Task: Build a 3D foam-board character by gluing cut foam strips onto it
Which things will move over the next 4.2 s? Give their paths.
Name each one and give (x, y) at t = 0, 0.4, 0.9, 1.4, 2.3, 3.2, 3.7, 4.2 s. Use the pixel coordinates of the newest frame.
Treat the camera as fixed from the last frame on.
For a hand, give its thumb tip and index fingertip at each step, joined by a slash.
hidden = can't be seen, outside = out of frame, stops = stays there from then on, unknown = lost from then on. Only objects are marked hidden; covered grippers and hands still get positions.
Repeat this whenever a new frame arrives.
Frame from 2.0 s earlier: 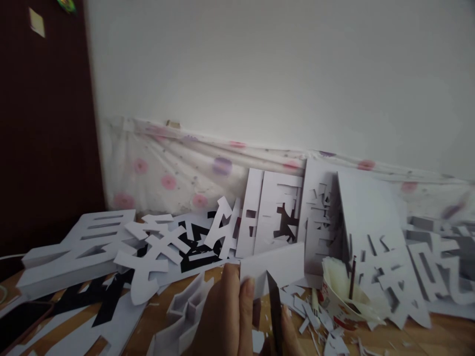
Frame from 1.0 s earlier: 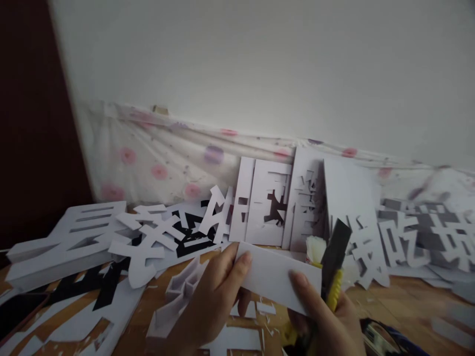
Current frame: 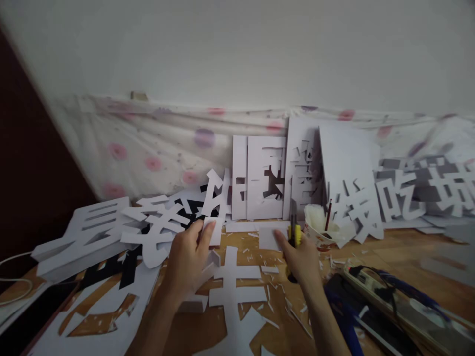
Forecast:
yellow utility knife: (295, 237) (270, 249) (281, 269) stops
short white foam strip piece: (212, 231) (198, 242) (209, 268) (202, 281) (199, 283) stops
left hand: (214, 224)/(206, 244) (200, 240)/(204, 232) (205, 267)/(213, 255) (183, 274)/(195, 266) (180, 282)/(198, 272) (188, 288)/(197, 278) (188, 284)/(194, 279) (181, 284)/(194, 275)
right hand: (276, 229)/(284, 245) (269, 250)/(272, 247) (219, 275)/(218, 273) (210, 285)/(205, 284) stops

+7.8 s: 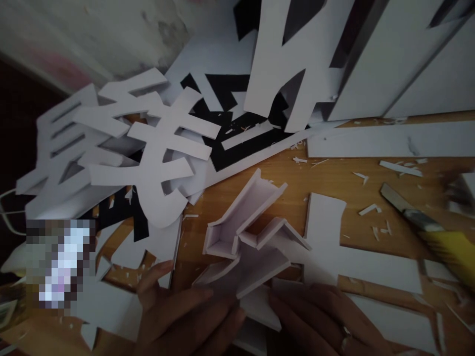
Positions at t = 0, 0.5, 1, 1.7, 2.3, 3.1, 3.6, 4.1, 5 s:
yellow utility knife: (445, 242) (445, 242) (445, 242) (445, 242) (445, 242) (445, 242) (445, 242) (424, 223) outside
short white foam strip piece: (260, 309) (260, 307) (261, 339) (447, 165) stops
longer white foam strip piece: outside outside outside outside (341, 325) (270, 314) outside hidden hidden
left hand: (218, 326)/(244, 317) (219, 330)/(241, 318) outside/(245, 337) outside outside (225, 313)/(235, 334) unknown

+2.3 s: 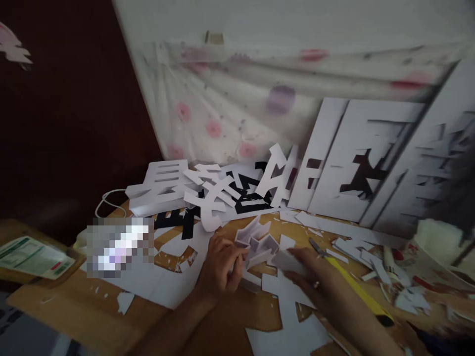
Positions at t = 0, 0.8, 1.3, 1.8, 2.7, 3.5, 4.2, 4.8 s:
yellow utility knife: (352, 283) (352, 283) (352, 283) (331, 264) outside outside (332, 272) (352, 347)
longer white foam strip piece: (288, 261) (264, 266) (295, 293) (308, 321) outside outside (371, 333) (322, 317)
left hand: (238, 258)/(248, 256) (248, 259)/(254, 259) (278, 288)/(287, 280) (296, 295)/(283, 288) (362, 328)/(328, 317) (379, 330)/(339, 326) (345, 293)/(321, 293) (305, 285)/(297, 288)
right hand: (292, 267)/(287, 254) (267, 277)/(264, 262) (290, 299)/(290, 286) (353, 280)/(350, 273) outside outside (335, 272)/(331, 290) outside

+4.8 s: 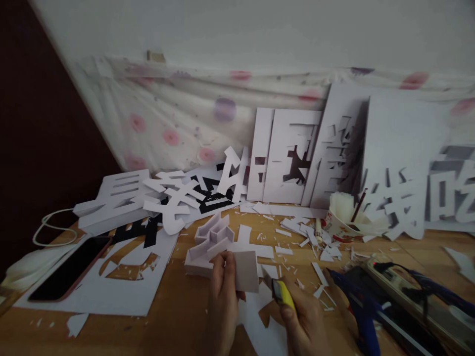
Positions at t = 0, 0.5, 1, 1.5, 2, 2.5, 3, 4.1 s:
yellow utility knife: (281, 292) (298, 319) (328, 291) (294, 280) (238, 259) (236, 259) (240, 256) outside
longer white foam strip piece: (245, 271) (268, 293) (268, 293) (257, 272) (220, 257) (217, 258) (221, 254) (273, 290)
left hand: (233, 252)/(237, 259) (256, 265)/(257, 274) (253, 266)/(250, 272) (209, 257)/(213, 255) (193, 255)/(199, 246) (194, 258)/(200, 246) (202, 261)/(211, 250) (262, 273)/(264, 311)
right hand: (279, 303)/(268, 299) (294, 336)/(285, 322) (309, 284)/(293, 290) (266, 270)/(267, 269) (222, 256)/(225, 260) (221, 259)/(221, 256) (225, 255)/(224, 251) outside/(284, 342)

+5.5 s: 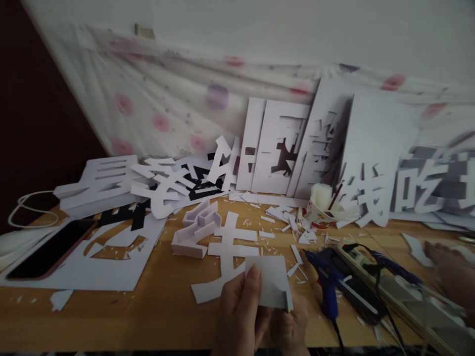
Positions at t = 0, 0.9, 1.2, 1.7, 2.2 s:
yellow utility knife: (286, 305) (265, 223) (265, 240) (266, 253) (225, 242)
longer white foam strip piece: (267, 281) (232, 246) (223, 242) (235, 245) (210, 243)
left hand: (262, 264)/(263, 297) (227, 236)/(236, 260) (219, 232)/(226, 255) (216, 241)/(219, 242) (182, 238)/(187, 227)
right hand: (283, 313)/(257, 291) (264, 220)/(261, 242) (242, 238)/(241, 239) (240, 246)/(242, 251) (214, 244)/(215, 248)

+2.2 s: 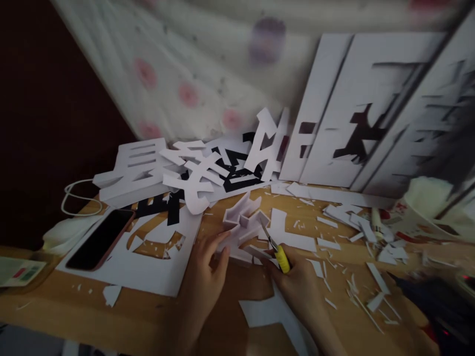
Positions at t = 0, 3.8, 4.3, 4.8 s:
longer white foam strip piece: (259, 254) (248, 245) stops
left hand: (226, 247)/(231, 233) (230, 240)/(238, 240) (232, 239)/(238, 242) (232, 241)/(235, 244)

